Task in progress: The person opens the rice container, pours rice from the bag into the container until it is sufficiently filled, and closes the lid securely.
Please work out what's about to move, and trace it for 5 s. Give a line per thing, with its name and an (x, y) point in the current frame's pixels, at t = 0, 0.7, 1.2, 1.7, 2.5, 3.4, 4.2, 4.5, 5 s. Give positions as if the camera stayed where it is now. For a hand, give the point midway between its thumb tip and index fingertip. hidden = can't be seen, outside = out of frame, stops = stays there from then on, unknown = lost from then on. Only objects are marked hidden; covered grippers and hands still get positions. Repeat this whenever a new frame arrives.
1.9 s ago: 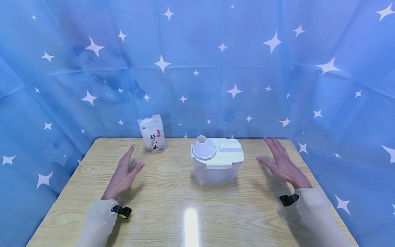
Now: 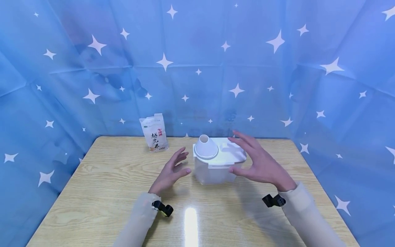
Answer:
left hand: (192, 158) (207, 162) (210, 162) stops
right hand: (234, 155) (225, 162) (223, 166) (224, 166) (225, 165) (224, 164) (223, 164) (225, 165) (226, 167)

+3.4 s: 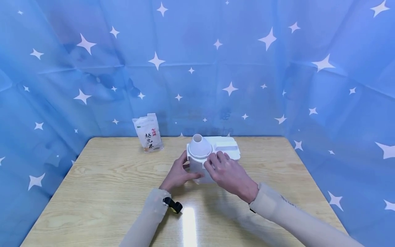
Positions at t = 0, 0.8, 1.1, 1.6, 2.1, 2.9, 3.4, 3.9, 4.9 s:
left hand: (205, 163) (204, 162) (204, 162) (204, 162) (203, 159) (203, 159) (203, 159) (200, 156) (196, 151)
right hand: (218, 163) (217, 163) (218, 164) (219, 166) (218, 161) (234, 146) (234, 148) (232, 150) (224, 156)

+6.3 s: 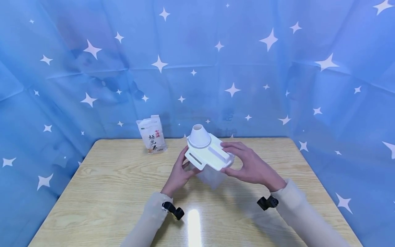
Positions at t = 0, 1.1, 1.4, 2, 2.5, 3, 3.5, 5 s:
left hand: (200, 156) (203, 152) (202, 151) (201, 157) (207, 161) stops
right hand: (227, 161) (219, 163) (218, 163) (216, 164) (217, 168) (218, 167) (218, 168) (223, 150)

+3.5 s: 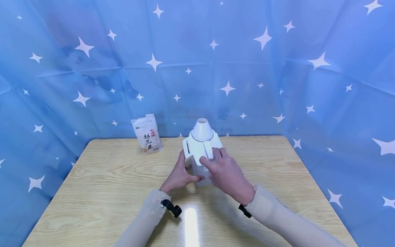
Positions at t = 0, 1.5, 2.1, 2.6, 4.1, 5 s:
right hand: (213, 166) (218, 148) (220, 145) (222, 151) (223, 134) (230, 143)

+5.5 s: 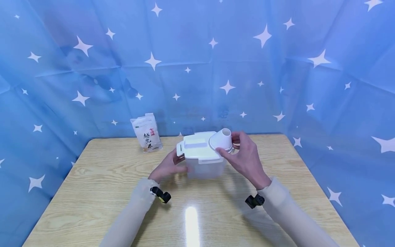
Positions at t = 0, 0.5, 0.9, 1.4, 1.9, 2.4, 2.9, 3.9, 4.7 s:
right hand: (229, 144) (228, 142) (221, 150) (211, 160) (210, 161) (210, 159) (211, 160) (211, 162) (210, 163)

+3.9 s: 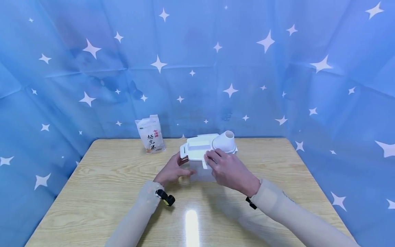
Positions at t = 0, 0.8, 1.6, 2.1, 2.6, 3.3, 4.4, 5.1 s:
left hand: (200, 161) (199, 161) (197, 159) (196, 157) (193, 154) (193, 151) (191, 148) (203, 164)
right hand: (215, 163) (214, 164) (233, 136) (232, 142) (229, 149) (221, 155) (217, 154) (215, 158)

